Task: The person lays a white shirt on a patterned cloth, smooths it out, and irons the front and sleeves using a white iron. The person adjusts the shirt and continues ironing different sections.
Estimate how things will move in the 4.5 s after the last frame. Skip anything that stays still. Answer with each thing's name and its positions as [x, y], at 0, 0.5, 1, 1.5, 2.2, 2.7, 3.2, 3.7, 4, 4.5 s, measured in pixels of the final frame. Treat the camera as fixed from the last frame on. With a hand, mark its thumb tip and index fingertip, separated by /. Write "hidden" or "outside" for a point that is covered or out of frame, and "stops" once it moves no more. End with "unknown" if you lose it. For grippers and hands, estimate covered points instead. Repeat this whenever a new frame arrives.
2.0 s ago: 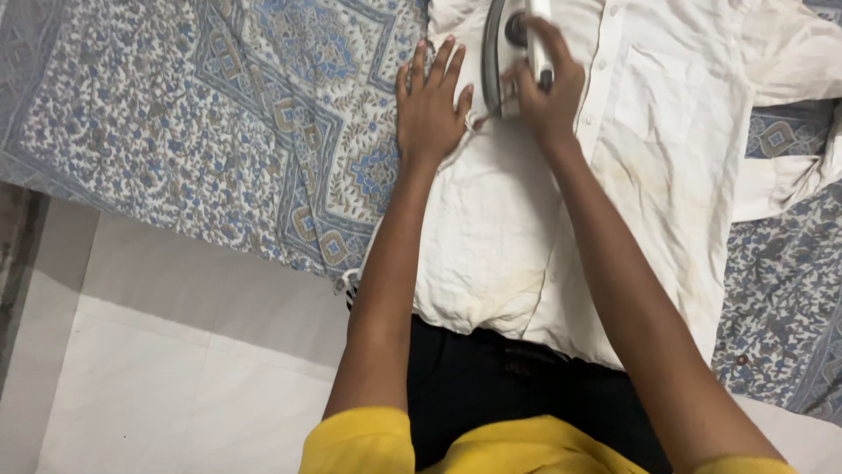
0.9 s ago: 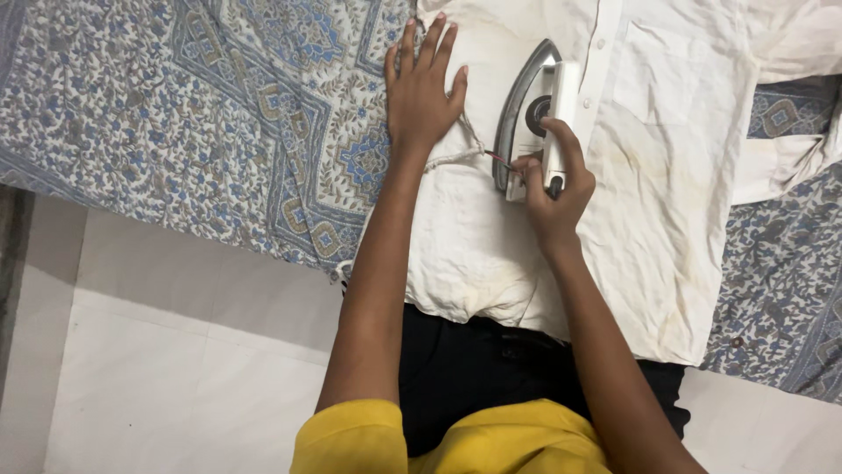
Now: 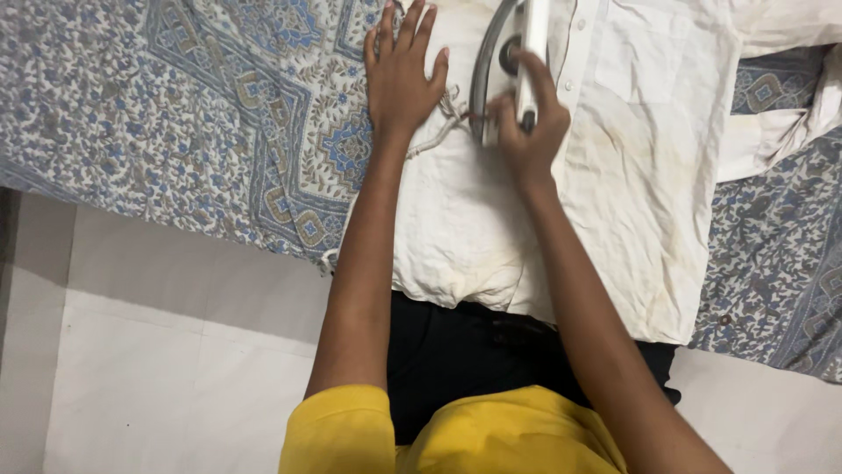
white clothes iron: [512, 62] [496, 118] [488, 109] [487, 42] [475, 69] [468, 151] [463, 166] [468, 138] [466, 124] [460, 201]
left hand: [441, 53]/[429, 8] [440, 59]/[427, 15] [442, 56]/[430, 13] [441, 52]/[428, 11] [437, 48]/[434, 20] [424, 153]/[429, 106] [429, 197]/[421, 144] [422, 158]/[419, 127] [423, 131]/[421, 91] [422, 135]/[426, 96]
right hand: [511, 98]/[518, 51] [498, 156]/[501, 118] [489, 144]/[496, 99] [485, 76]/[496, 21] [473, 102]/[479, 54] [476, 185]/[474, 148] [472, 202]/[471, 167] [464, 171]/[507, 99] [457, 108]/[488, 44] [450, 188]/[472, 135]

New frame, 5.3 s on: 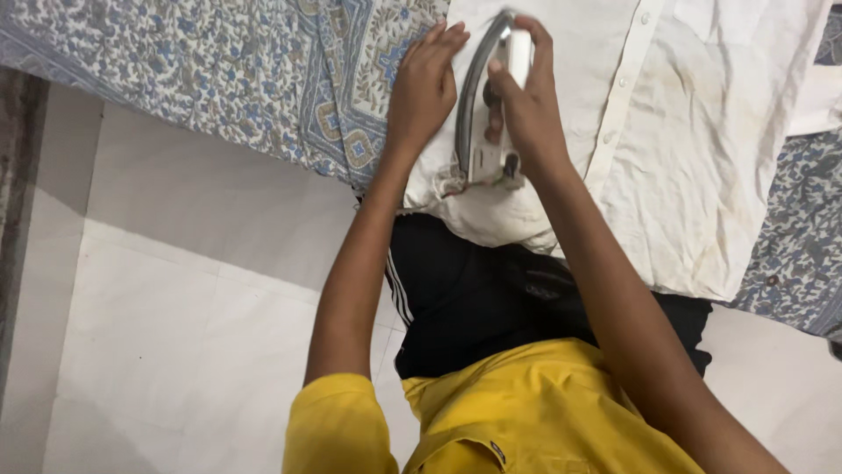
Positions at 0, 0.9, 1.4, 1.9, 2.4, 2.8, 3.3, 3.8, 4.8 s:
white clothes iron: [495, 99] [496, 202] [527, 132] [512, 108] [531, 135] [522, 183] [540, 118] [573, 53] [552, 103]
left hand: [444, 57]/[464, 31] [454, 81]/[448, 42] [471, 103]/[468, 61] [467, 112]/[477, 71] [468, 113]/[478, 71] [465, 114]/[474, 71] [467, 105]/[471, 72] [525, 67]/[532, 21] [518, 60]/[527, 25]
right hand: [495, 74]/[518, 29] [491, 193]/[513, 141] [540, 108]/[571, 62] [521, 74]/[550, 32] [545, 112]/[573, 71] [531, 169]/[561, 121] [554, 84]/[583, 45] [595, 13]/outside [563, 73]/[588, 30]

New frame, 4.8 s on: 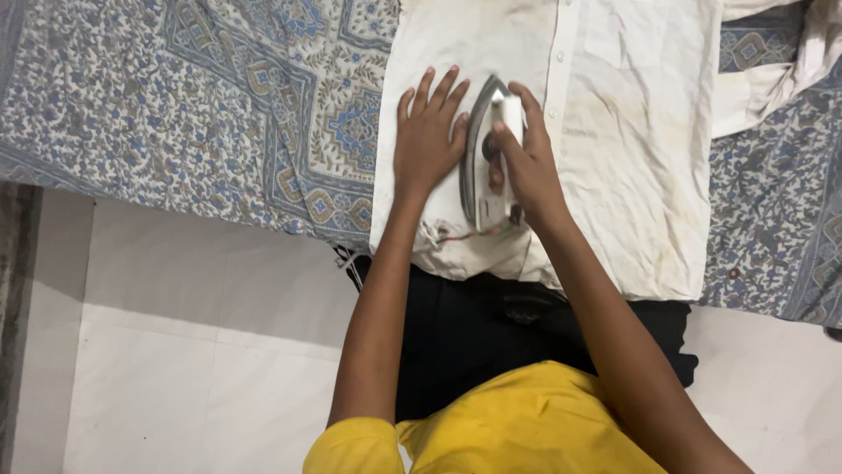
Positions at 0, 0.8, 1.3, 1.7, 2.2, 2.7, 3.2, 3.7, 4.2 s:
white clothes iron: [493, 151] [536, 169] [637, 199] [673, 144] [653, 135] [654, 155] [618, 160] [613, 214] [622, 193]
left hand: [461, 115]/[463, 85] [484, 290]/[495, 266] [575, 193]/[572, 157] [567, 165]/[571, 124] [568, 164]/[570, 124] [588, 95]/[590, 50] [574, 89]/[583, 48] stops
right hand: [496, 127]/[513, 86] [570, 226]/[591, 153] [640, 253]/[684, 201] [679, 173]/[723, 128] [658, 168]/[701, 118] [665, 160]/[707, 109] [633, 151]/[662, 97] [616, 214]/[649, 160] [633, 199]/[670, 146]

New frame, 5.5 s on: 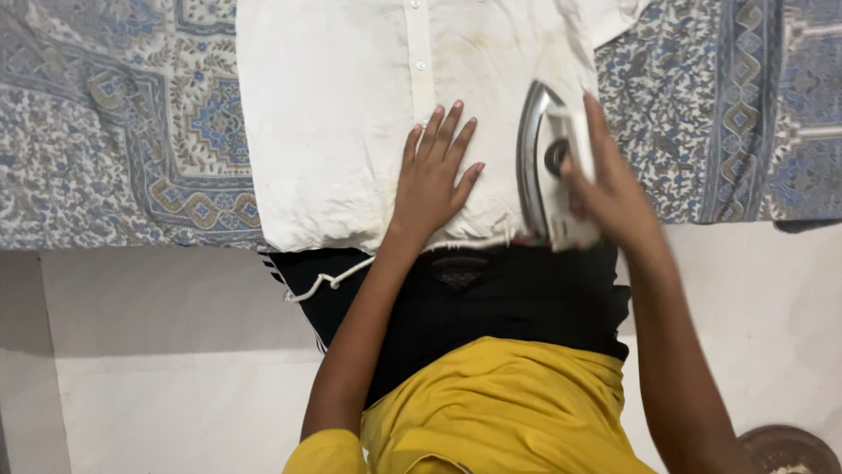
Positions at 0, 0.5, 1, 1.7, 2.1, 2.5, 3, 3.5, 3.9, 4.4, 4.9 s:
white clothes iron: [556, 165] [540, 139] [483, 137] [466, 154] [468, 108] [509, 157] [527, 144] [540, 110] [556, 51] [567, 21] outside
left hand: [480, 165]/[475, 119] [467, 164]/[449, 116] [444, 160]/[437, 118] [434, 162]/[428, 118] [434, 162]/[429, 119] [449, 132]/[436, 108] [488, 72]/[477, 26] [485, 69]/[476, 19] [482, 69]/[472, 20] outside outside
right hand: [563, 161]/[595, 89] [537, 135]/[581, 66] [487, 145]/[510, 68] [470, 157]/[482, 74] [473, 109]/[495, 25] [521, 158]/[545, 83] [538, 142]/[559, 61] [549, 101]/[575, 32] [565, 40]/outside [576, 16]/outside outside

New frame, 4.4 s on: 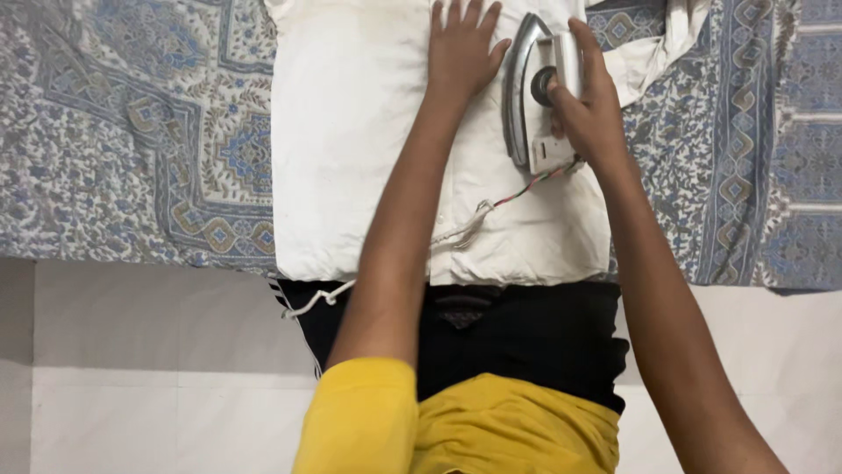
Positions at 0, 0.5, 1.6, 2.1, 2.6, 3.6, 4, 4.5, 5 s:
white clothes iron: [543, 92] [521, 34] [497, 10] [486, 58] [478, 60] [467, 60] [496, 185] [501, 147] [507, 178]
left hand: [505, 48]/[492, 6] [479, 60]/[472, 20] [468, 39]/[453, 3] [455, 30]/outside [442, 21]/outside [423, 19]/[435, 0] [433, 20]/[443, 15] [455, 107]/[448, 56] [465, 187]/[463, 144]
right hand: [551, 89]/[573, 22] [525, 10]/outside outside [492, 43]/outside [485, 46]/outside [472, 52]/outside [501, 180]/[519, 112] [507, 147]/[531, 82] [513, 179]/[540, 117]

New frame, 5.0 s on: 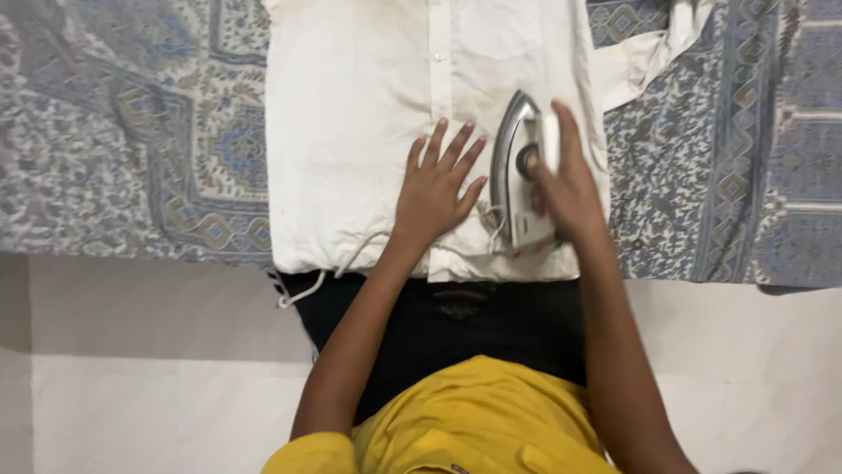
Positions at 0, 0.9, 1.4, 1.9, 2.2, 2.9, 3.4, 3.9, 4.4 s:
white clothes iron: [528, 169] [504, 255] [527, 222] [581, 201] [579, 255] [592, 228] [556, 246] [483, 255] [397, 211]
left hand: [484, 177]/[484, 135] [466, 248]/[458, 199] [470, 251]/[466, 202] [535, 217]/[538, 168] [529, 221]/[531, 175] [526, 224]/[531, 177] [511, 230]/[515, 189] [448, 245]/[435, 196] [326, 215]/[298, 180]
right hand: [534, 169]/[562, 109] [507, 259]/[532, 204] [533, 243]/[561, 186] [593, 213]/[631, 159] [585, 251]/[620, 199] [603, 225]/[641, 173] [566, 252]/[600, 193] [490, 261]/[515, 197] [402, 219]/[425, 151]

